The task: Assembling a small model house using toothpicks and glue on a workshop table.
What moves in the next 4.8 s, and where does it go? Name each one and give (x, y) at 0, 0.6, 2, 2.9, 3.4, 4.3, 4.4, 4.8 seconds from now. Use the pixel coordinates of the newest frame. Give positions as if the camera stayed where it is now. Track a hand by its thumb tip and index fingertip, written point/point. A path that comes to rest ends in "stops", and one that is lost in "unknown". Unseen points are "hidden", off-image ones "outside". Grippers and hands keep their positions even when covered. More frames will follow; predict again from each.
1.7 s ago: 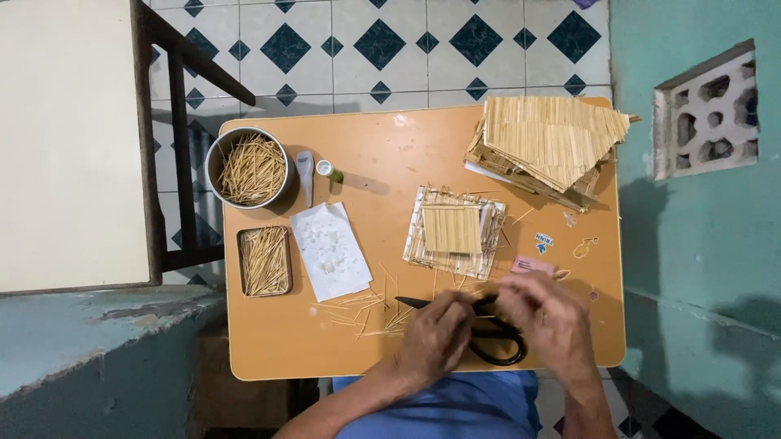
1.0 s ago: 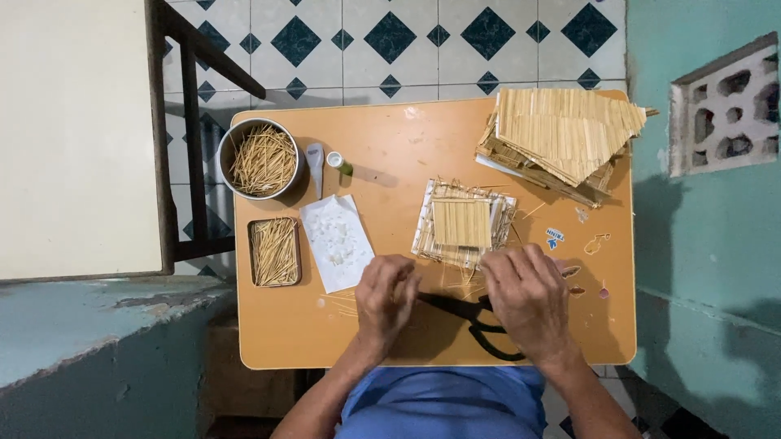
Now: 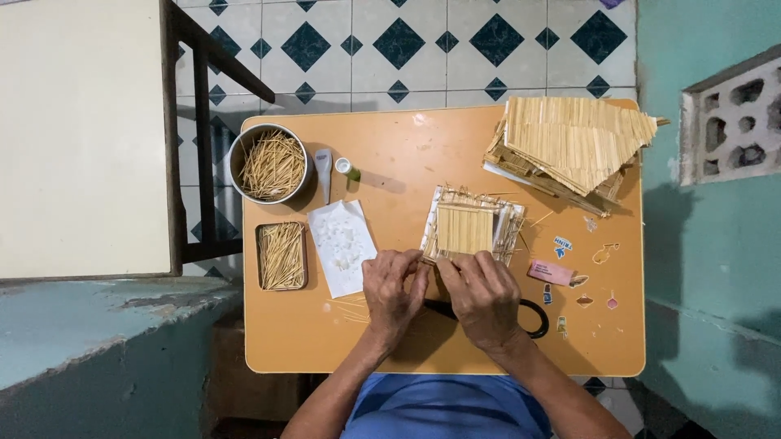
small toothpick roof panel: (465, 228) (465, 228) (465, 228) (465, 230) (476, 229) (481, 222) stops
left hand: (426, 264)/(422, 256) (427, 257)/(427, 258) (433, 257)/(431, 262) (420, 252)/(429, 244) (425, 231)/(449, 206) (435, 230)/(459, 213) (437, 231)/(460, 216) (442, 233)/(461, 217)
right hand: (452, 257)/(442, 263) (452, 260)/(442, 262) (444, 264)/(446, 263) (493, 219)/(508, 199) (505, 218)/(506, 207) (514, 226)/(514, 214) (514, 228)/(515, 216) (506, 231)/(510, 216)

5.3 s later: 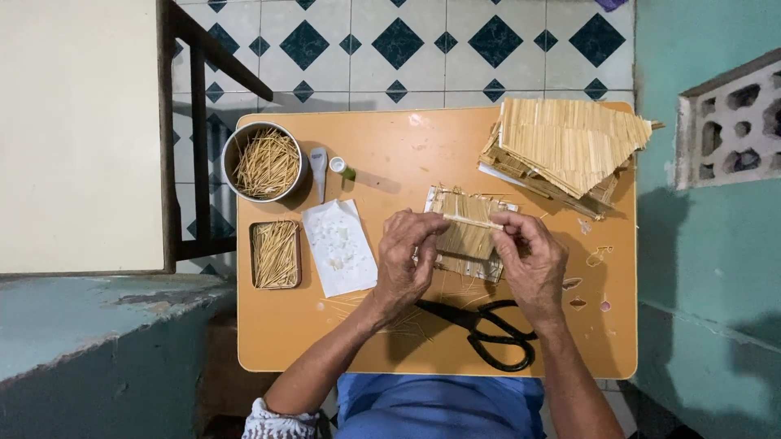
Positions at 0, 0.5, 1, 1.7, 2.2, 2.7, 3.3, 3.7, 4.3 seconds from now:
single toothpick: hidden hidden hidden hidden hidden hidden hidden (445, 283) (475, 308)
left hand: (436, 234)/(449, 226) (437, 234)/(450, 225) (402, 298)/(417, 281) (251, 171)/(243, 163) (265, 159)/(256, 164) (260, 158)/(251, 157) (295, 229)/(303, 236) (445, 290)/(445, 295) (475, 317)/(475, 316)
right hand: (494, 229)/(495, 217) (496, 228)/(502, 212) (517, 236)/(527, 217) (495, 291)/(497, 273) (486, 296)/(487, 281) (484, 290)/(485, 281) (467, 288)/(468, 279) (457, 284)/(450, 271) (482, 307)/(481, 299)

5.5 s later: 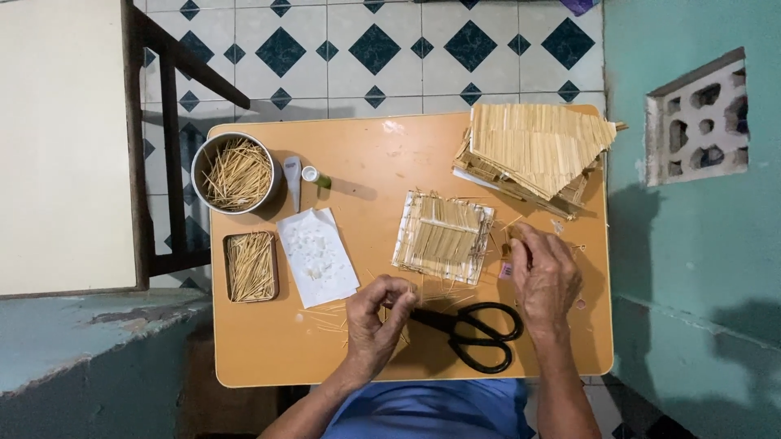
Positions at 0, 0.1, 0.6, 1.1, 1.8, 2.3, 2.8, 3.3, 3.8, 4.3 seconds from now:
single toothpick: (506, 229) (496, 236) (480, 244) (474, 249) (475, 252) (493, 253) (434, 310) (410, 317) (481, 281) (471, 275)
single toothpick: hidden hidden hidden hidden hidden hidden hidden hidden (417, 312) (459, 328)
left hand: (415, 294)/(416, 300) (414, 290)/(414, 298) (397, 255)/(397, 260) (400, 243)/(401, 244) (401, 239)/(400, 243) (393, 243)/(393, 249) (408, 304)/(415, 304) (389, 306)/(393, 312) (419, 310)/(421, 311) (453, 331)/(451, 329)
right hand: (516, 241)/(519, 224) (510, 242)/(511, 228) (489, 246)/(479, 231) (484, 254)/(483, 244) (481, 257)/(482, 253) (513, 257)/(512, 254) (452, 311)/(453, 313) (421, 319)/(426, 322) (495, 279)/(496, 282) (478, 263)/(477, 277)

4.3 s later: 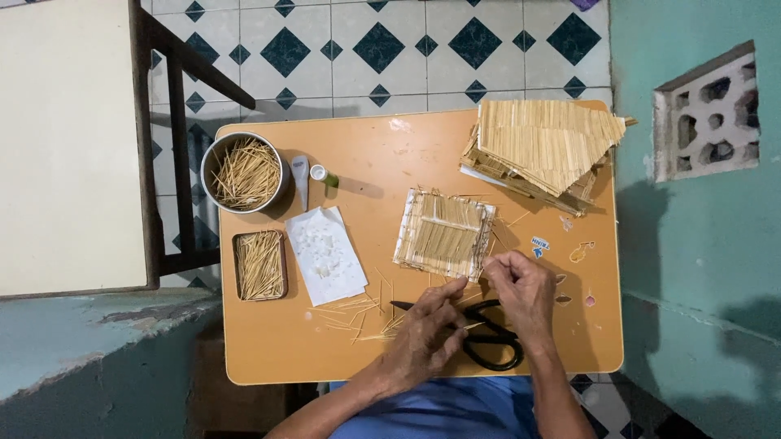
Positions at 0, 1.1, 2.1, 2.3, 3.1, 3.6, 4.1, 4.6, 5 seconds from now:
single toothpick: (481, 273) (479, 273) (479, 272) (477, 272) (499, 259) (486, 308) (498, 269) (508, 237) (492, 236)
single toothpick: (470, 326) (479, 327) (478, 324) (477, 325) (470, 316) (477, 311) (479, 302) (477, 324) (474, 326)
left hand: (463, 328)/(461, 326) (471, 332)/(468, 331) (469, 330)/(468, 329) (467, 330)/(467, 330) (464, 322)/(466, 325) (475, 313)/(476, 315) (474, 308)/(474, 311) (471, 327)/(471, 328) (468, 329)/(470, 328)
right hand: (488, 261)/(486, 275) (488, 260)/(486, 274) (482, 256)/(486, 274) (482, 256)/(484, 278) (518, 267)/(506, 265) (493, 306)/(493, 308) (516, 290)/(514, 287) (511, 242)/(510, 226) (492, 236)/(512, 222)

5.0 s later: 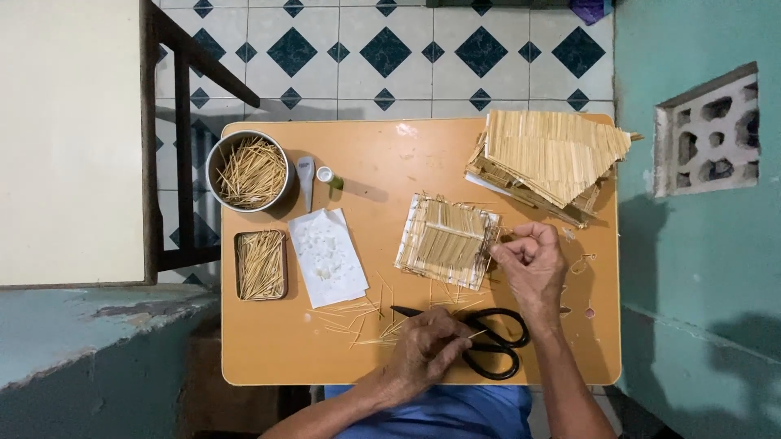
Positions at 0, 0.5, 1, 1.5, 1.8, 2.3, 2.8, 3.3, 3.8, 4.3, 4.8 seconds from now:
single toothpick: (495, 245) (496, 245) (493, 247) (493, 245) (492, 243) (491, 244) (509, 263) (517, 256) (517, 261) (502, 238) (496, 241)
left hand: (470, 337)/(472, 336) (468, 335)/(469, 334) (474, 332)/(472, 331) (478, 328)/(478, 326) (479, 327)/(478, 324) (479, 328)/(480, 324) (479, 328)/(487, 320) (477, 325)/(478, 323) stops
right hand: (496, 245)/(516, 231) (499, 244)/(502, 236) (499, 245)/(507, 234) (499, 245)/(509, 234) (496, 246)/(502, 237) (504, 242)/(503, 236) (527, 257)/(535, 253) (533, 254)/(536, 249) (528, 262)/(532, 258) (516, 245)/(519, 241) (501, 250)/(502, 252)

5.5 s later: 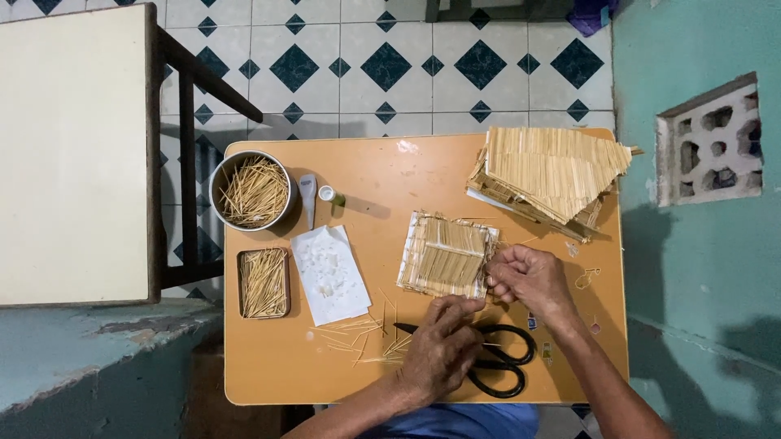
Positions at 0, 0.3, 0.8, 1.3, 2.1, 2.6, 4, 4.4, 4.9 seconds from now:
single toothpick: (487, 261) (486, 259) (485, 257) (484, 259) (484, 259) hidden hidden (529, 305) (500, 247)
left hand: (478, 334)/(477, 342) (476, 335)/(477, 341) (476, 336)/(475, 343) (476, 336)/(474, 342) (476, 339)/(475, 344) (479, 357)/(480, 356) (400, 326)/(399, 323) (327, 302)/(333, 303) (381, 316)/(396, 301)
right hand: (490, 267)/(490, 269) (489, 263)/(492, 271) (492, 262)/(491, 269) (492, 261)/(491, 271) (490, 262)/(493, 273) (511, 312)/(507, 309) (536, 332)/(537, 332) (537, 313)/(535, 306) (508, 256)/(508, 246)

